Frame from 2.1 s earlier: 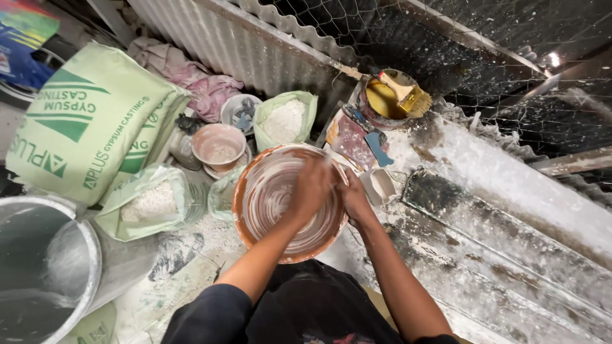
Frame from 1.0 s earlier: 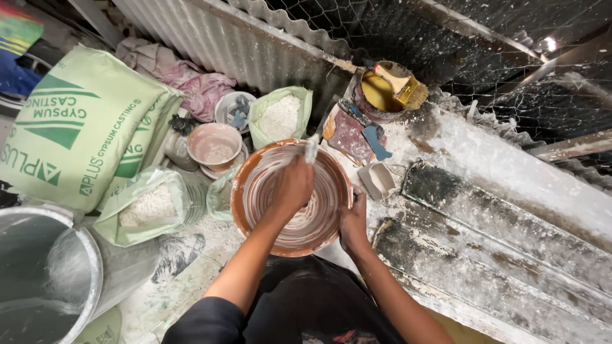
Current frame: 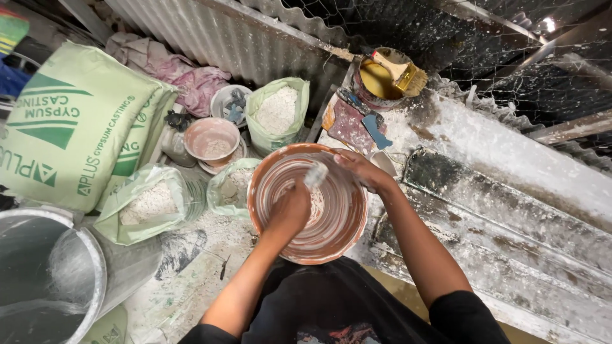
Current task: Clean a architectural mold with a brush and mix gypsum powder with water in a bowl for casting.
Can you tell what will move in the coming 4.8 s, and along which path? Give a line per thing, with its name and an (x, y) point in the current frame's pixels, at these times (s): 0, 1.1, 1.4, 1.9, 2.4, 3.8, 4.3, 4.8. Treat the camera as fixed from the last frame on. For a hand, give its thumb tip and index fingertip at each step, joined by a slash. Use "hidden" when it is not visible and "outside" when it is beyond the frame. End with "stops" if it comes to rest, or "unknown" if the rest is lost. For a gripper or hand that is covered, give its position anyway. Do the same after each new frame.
orange plastic bucket: (307, 204) (305, 200) (307, 201) (314, 207) (323, 215) (329, 225) (331, 226) (327, 220)
scraper with purple and yellow handle: (313, 179) (336, 195) (323, 176) (349, 208) (331, 180) (360, 197) (371, 200) (369, 204)
left hand: (305, 193)/(300, 184) (330, 201)/(334, 197) (320, 182)/(319, 186) (340, 214)/(338, 215) (330, 190)/(326, 195) (359, 203)/(354, 212) (359, 203)/(352, 208) (338, 206)/(340, 194)
right hand: (336, 157)/(329, 153) (353, 160)/(339, 163) (352, 157)/(336, 161) (353, 156)/(339, 160) (344, 153)/(333, 159) (333, 162)/(323, 166) (334, 163)/(321, 167) (379, 194)/(372, 192)

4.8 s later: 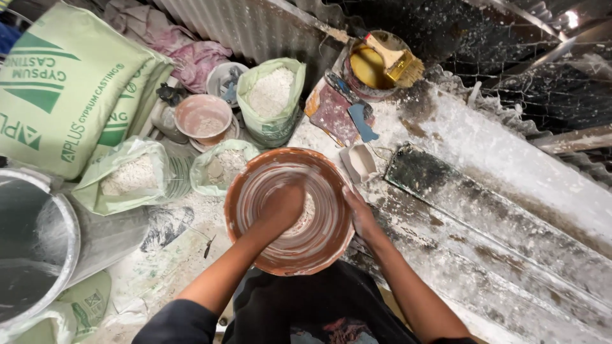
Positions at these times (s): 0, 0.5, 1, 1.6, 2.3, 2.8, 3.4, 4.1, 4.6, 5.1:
orange plastic bucket: (290, 211) (293, 197) (306, 176) (300, 168) (274, 165) (268, 172) (275, 176) (267, 172) (271, 173) (284, 169)
scraper with purple and yellow handle: (330, 198) (328, 202) (306, 213) (283, 225) (287, 248) (289, 263) hidden hidden hidden (315, 211)
left hand: (296, 197)/(301, 185) (319, 211)/(331, 200) (312, 191)/(304, 199) (310, 196)/(308, 198) (282, 196)/(283, 200) (306, 225)/(308, 222) (277, 216)/(281, 209) (282, 215)/(286, 207) (251, 203)/(259, 198) (316, 167)/(313, 177)
right hand: (349, 189)/(346, 186) (345, 160)/(334, 154) (346, 135)/(334, 130) (309, 132)/(299, 118) (260, 124)/(258, 115) (230, 169)/(230, 152) (231, 168)/(233, 153) (210, 157)/(214, 151) (219, 162)/(220, 154) (264, 130)/(261, 124)

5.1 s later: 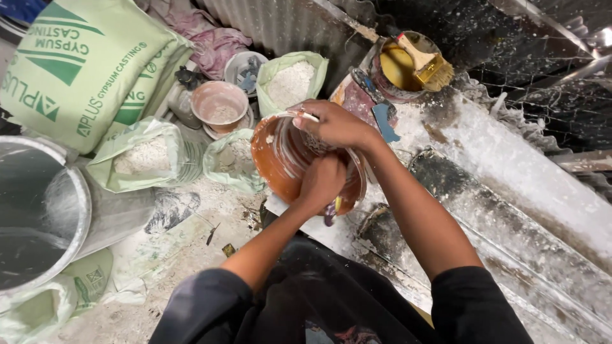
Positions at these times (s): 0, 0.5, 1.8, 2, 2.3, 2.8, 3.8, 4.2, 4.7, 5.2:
orange plastic bucket: (309, 162) (318, 154) (315, 156) (319, 157) (319, 161) (325, 163) (326, 156) (324, 158) (318, 154) (313, 144)
scraper with purple and yellow handle: (332, 207) (331, 220) (337, 200) (329, 187) (329, 187) (325, 185) (316, 183) (342, 202) (295, 194) (303, 220)
left hand: (338, 163)/(333, 173) (340, 184)/(337, 188) (333, 169)/(331, 171) (342, 163)/(342, 162) (333, 172)/(332, 173) (337, 166)/(336, 165) (349, 174)/(339, 170) (351, 165)/(352, 165) (324, 164)/(319, 167) (338, 189)/(328, 191)
right hand: (295, 122)/(290, 115) (306, 110)/(298, 100) (310, 115)/(303, 108) (316, 114)/(307, 105) (315, 120)/(305, 113) (321, 123)/(312, 111) (336, 120)/(326, 107) (333, 121)/(325, 107) (327, 119)/(320, 104) (333, 116)/(330, 98)

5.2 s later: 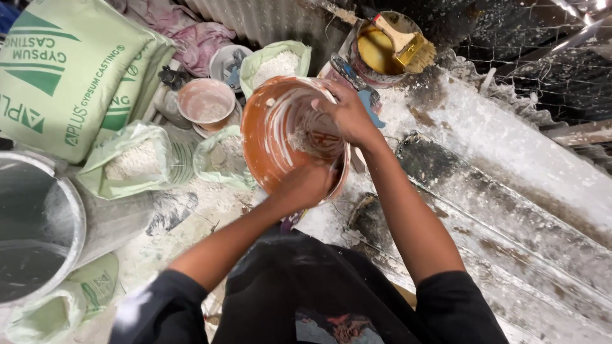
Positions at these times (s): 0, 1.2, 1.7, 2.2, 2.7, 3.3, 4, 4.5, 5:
orange plastic bucket: (295, 141) (314, 145) (296, 145) (286, 137) (282, 132) (265, 145) (272, 147) (268, 150) (260, 143)
scraper with purple and yellow handle: (292, 218) (305, 181) (321, 199) (315, 190) (309, 195) (302, 188) (303, 197) (303, 204) (295, 199)
left hand: (325, 185)/(316, 187) (323, 148)/(318, 153) (334, 157)/(336, 158) (323, 166)/(318, 175) (307, 157)/(302, 166) (302, 148)/(301, 147) (298, 152)/(295, 148) (307, 166)/(303, 168) (299, 170)/(294, 176)
right hand: (313, 111)/(309, 92) (358, 133)/(362, 112) (320, 118)/(316, 102) (313, 107)/(307, 94) (301, 86)/(299, 74) (253, 113)/(251, 99) (241, 114)/(240, 105) (242, 117)/(245, 107) (246, 117)/(239, 103)

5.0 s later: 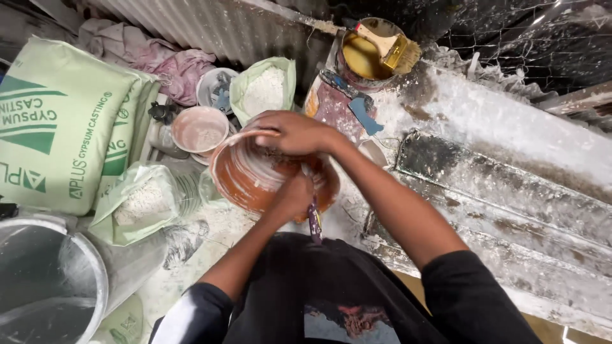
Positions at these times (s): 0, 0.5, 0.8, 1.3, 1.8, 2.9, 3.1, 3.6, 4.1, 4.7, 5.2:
orange plastic bucket: (274, 168) (314, 136) (312, 139) (318, 144) (313, 138) (306, 147) (300, 148) (303, 152) (303, 155) (298, 133) (325, 159)
scraper with purple and yellow handle: (313, 212) (329, 203) (290, 204) (302, 212) (324, 211) (285, 219) (277, 221) hidden hidden (282, 188) (298, 195)
left hand: (312, 183)/(307, 189) (352, 158)/(347, 163) (320, 170)/(314, 173) (330, 172)/(324, 177) (341, 177)/(333, 184) (289, 173)/(282, 176) (326, 183)/(323, 156) (319, 176)/(314, 148) (311, 159)/(306, 147) (313, 148)/(309, 149) (342, 179)/(339, 182)
right hand: (257, 147)/(247, 134) (332, 109)/(314, 84) (325, 111)/(310, 86) (325, 109)/(315, 85) (323, 105)/(315, 82) (297, 137)/(278, 117) (289, 147)/(270, 120) (297, 152)/(278, 130) (295, 143)/(278, 126) (329, 117)/(328, 91) (369, 183)/(387, 162)

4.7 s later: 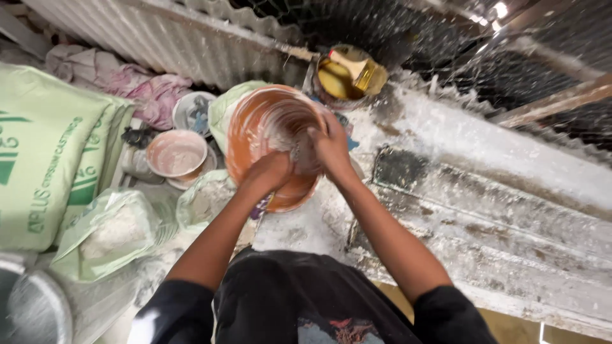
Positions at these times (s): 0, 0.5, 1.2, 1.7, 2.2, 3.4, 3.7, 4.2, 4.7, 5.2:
orange plastic bucket: (278, 147) (305, 171) (304, 165) (301, 168) (287, 174) (283, 170) (284, 174) (294, 169) stops
scraper with purple and yellow handle: (264, 202) (280, 208) (303, 216) (320, 207) (319, 194) (334, 193) (313, 173) (309, 198) (311, 167) (299, 205)
left hand: (293, 161)/(289, 163) (323, 191)/(319, 194) (321, 180)/(317, 184) (329, 173)/(324, 175) (322, 163)/(323, 157) (319, 164)/(317, 155) (312, 135)/(312, 131) (322, 147)/(322, 141) (310, 135)/(314, 133) (318, 162)/(315, 155)
right hand: (307, 131)/(305, 107) (348, 192)/(364, 172) (322, 125)/(315, 111) (327, 145)/(324, 117) (299, 141)/(286, 128) (286, 135)/(277, 121) (288, 135)/(279, 126) (306, 128)/(295, 121) (306, 132)/(292, 122) (303, 130)/(291, 118)

